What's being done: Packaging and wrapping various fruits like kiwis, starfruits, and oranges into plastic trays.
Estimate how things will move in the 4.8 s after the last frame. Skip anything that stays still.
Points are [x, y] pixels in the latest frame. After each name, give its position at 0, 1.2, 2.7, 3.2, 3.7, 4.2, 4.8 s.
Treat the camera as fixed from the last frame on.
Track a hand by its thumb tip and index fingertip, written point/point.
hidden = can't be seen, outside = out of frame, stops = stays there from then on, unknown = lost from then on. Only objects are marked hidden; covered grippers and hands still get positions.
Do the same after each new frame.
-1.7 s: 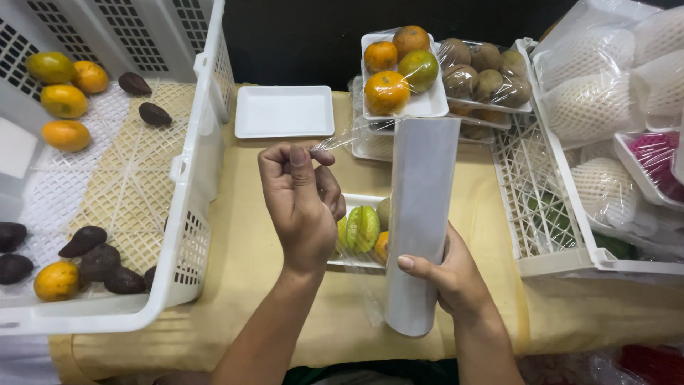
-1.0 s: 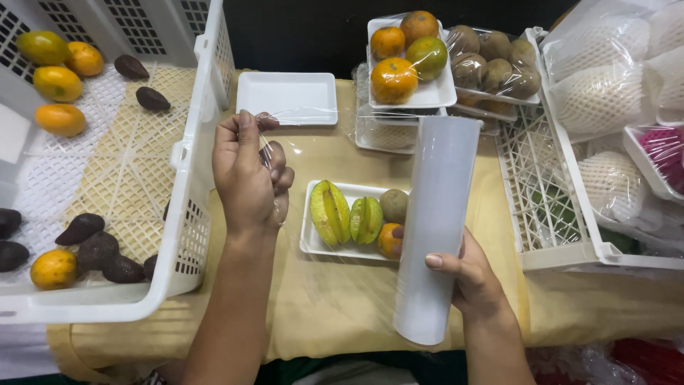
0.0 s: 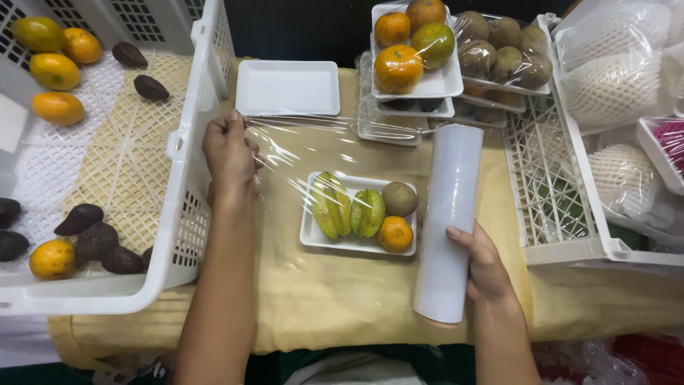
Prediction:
roll of plastic cling wrap: [448, 224] [447, 228] [458, 238] [456, 234] [458, 232] [450, 230] [443, 233]
left hand: [233, 117]/[237, 122] [244, 211]/[232, 196] [268, 142]/[264, 145] [267, 150]/[265, 152] [258, 151]/[255, 154] [289, 181]/[276, 171] [331, 203]/[309, 214]
right hand: [446, 233]/[441, 208] [450, 234]/[445, 209] [454, 241]/[453, 215] [452, 237]/[447, 209] [451, 235]/[451, 208] [447, 224]/[445, 210] [445, 229]/[441, 207]

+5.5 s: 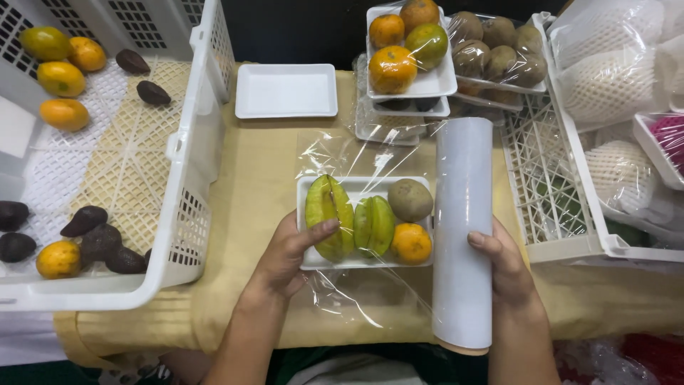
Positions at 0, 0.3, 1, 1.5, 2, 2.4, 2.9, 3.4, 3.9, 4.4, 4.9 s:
roll of plastic cling wrap: [464, 234] [460, 235] [452, 235] [448, 223] [465, 218] [425, 276] [437, 277] [437, 277] [437, 277] [386, 301] [283, 206]
white tray of starfruits, kiwi and orange: [366, 222] [362, 227] [328, 219] [320, 208] [319, 193] [354, 199] [408, 208] [412, 211] [432, 205] [432, 210] [447, 212]
left hand: [345, 218]/[344, 204] [337, 229]/[338, 213] [271, 218]/[291, 198] [251, 208]/[272, 190] [246, 200]/[264, 177] [282, 204]/[304, 184] [358, 215]/[375, 190] [353, 206]/[378, 195] [319, 189]/[354, 191] [337, 205]/[348, 197] [275, 188]/[283, 176]
right hand: [468, 234]/[457, 200] [463, 230]/[450, 203] [462, 225]/[435, 220] [467, 208]/[438, 206] [459, 208]/[461, 195] [439, 225]/[443, 196] [522, 186]/[441, 183] [507, 182]/[438, 180] [531, 189]/[467, 204] [588, 175]/[527, 154] [524, 195]/[484, 176]

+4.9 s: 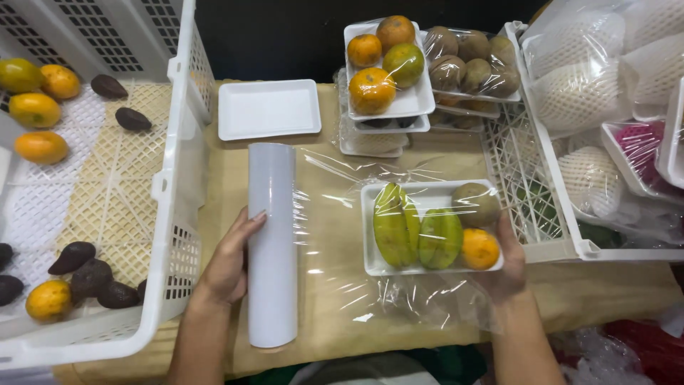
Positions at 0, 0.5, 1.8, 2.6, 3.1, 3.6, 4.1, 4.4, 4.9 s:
roll of plastic cling wrap: [273, 245] [272, 250] [300, 251] [295, 257] [299, 256] [277, 315] [213, 350] [177, 369] [496, 215]
white tray of starfruits, kiwi and orange: [432, 227] [403, 236] stops
left hand: [263, 217]/[271, 201] [277, 217]/[271, 208] [324, 182]/[307, 165] [313, 185]/[304, 165] [313, 184]/[299, 172] [228, 329]/[239, 216] outside outside/[58, 260] [322, 253]/[292, 219]
right hand: [501, 211]/[464, 194] [454, 226]/[438, 219] [334, 177]/[333, 174] [343, 172]/[338, 156] [332, 211]/[327, 187] [326, 212]/[324, 184] [327, 212]/[323, 184] [318, 327]/[266, 307] [493, 261]/[504, 237]

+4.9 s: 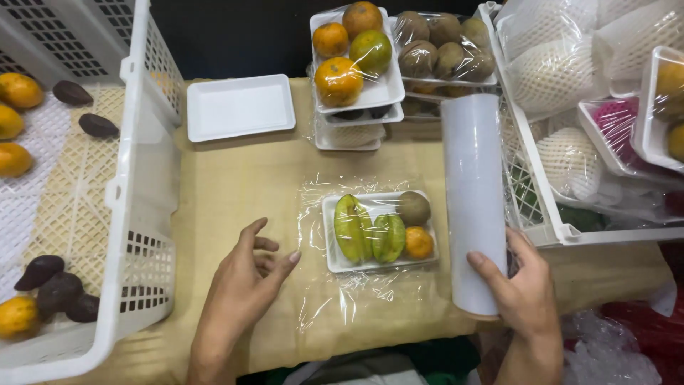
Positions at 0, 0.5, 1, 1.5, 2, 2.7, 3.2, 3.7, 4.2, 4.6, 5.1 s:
white tray of starfruits, kiwi and orange: [379, 231] [379, 231] [377, 232] [377, 231] [322, 206] [305, 206] [304, 210] [313, 215] [315, 212] [316, 213] [322, 217]
left hand: [295, 256]/[265, 221] [308, 264]/[288, 226] [312, 265]/[301, 227] [220, 251]/[270, 209] [346, 314]/[338, 253] [275, 265]/[295, 222] [277, 274]/[288, 225] [281, 276]/[296, 224] [277, 267]/[301, 226] [274, 264]/[299, 227] [278, 266]/[305, 229]
right hand: [474, 253]/[487, 227] [461, 227]/[497, 198] [430, 228]/[436, 212] [445, 253]/[428, 213] [354, 271]/[373, 226] [402, 241]/[396, 232] [376, 209]/[376, 215] [374, 192]/[372, 215] [355, 192]/[345, 177] [396, 175]/[376, 166] [348, 178]/[344, 174]

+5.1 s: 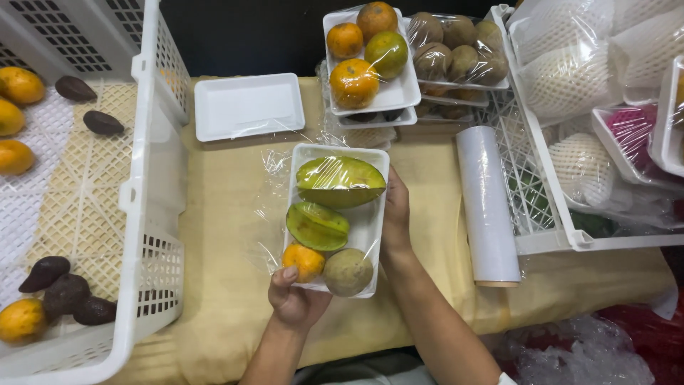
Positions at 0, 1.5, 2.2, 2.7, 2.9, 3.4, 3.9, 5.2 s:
white tray of starfruits, kiwi and orange: [336, 219] [350, 223] [292, 206] [302, 198] [303, 208] [324, 241] [333, 252] [347, 259]
left hand: [293, 269]/[319, 231] [242, 291]/[314, 230] [304, 233]/[287, 181] [294, 226]/[300, 183] [296, 246]/[310, 197] [309, 263]/[328, 220] [309, 254]/[324, 229] [306, 244]/[347, 215]
right hand: [362, 180]/[359, 176] [432, 239]/[409, 213] [419, 218]/[424, 207] [389, 221]/[392, 226] [393, 249]/[397, 252] [389, 190]/[398, 162] [401, 182]/[401, 203] [371, 207]/[376, 201]

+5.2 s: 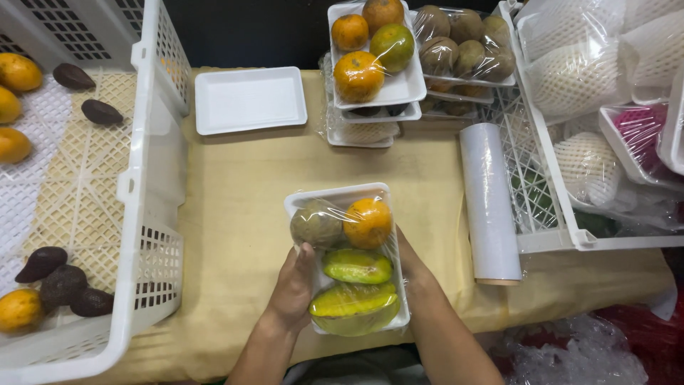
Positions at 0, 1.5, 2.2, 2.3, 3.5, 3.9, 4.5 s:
white tray of starfruits, kiwi and orange: [347, 259] [336, 229] [360, 228] [361, 237] [365, 245] [367, 249] [353, 254]
left hand: [306, 243]/[348, 214] [270, 243]/[308, 195] [279, 250]/[320, 222] [284, 242]/[303, 200] [310, 217]/[336, 212] [303, 218]/[337, 214] [280, 225]/[338, 199]
right hand: [372, 206]/[377, 200] [359, 275]/[368, 280] [431, 236]/[403, 224] [429, 235]/[401, 225] [410, 221]/[395, 202] [415, 222]/[395, 221] [395, 297]/[433, 207]

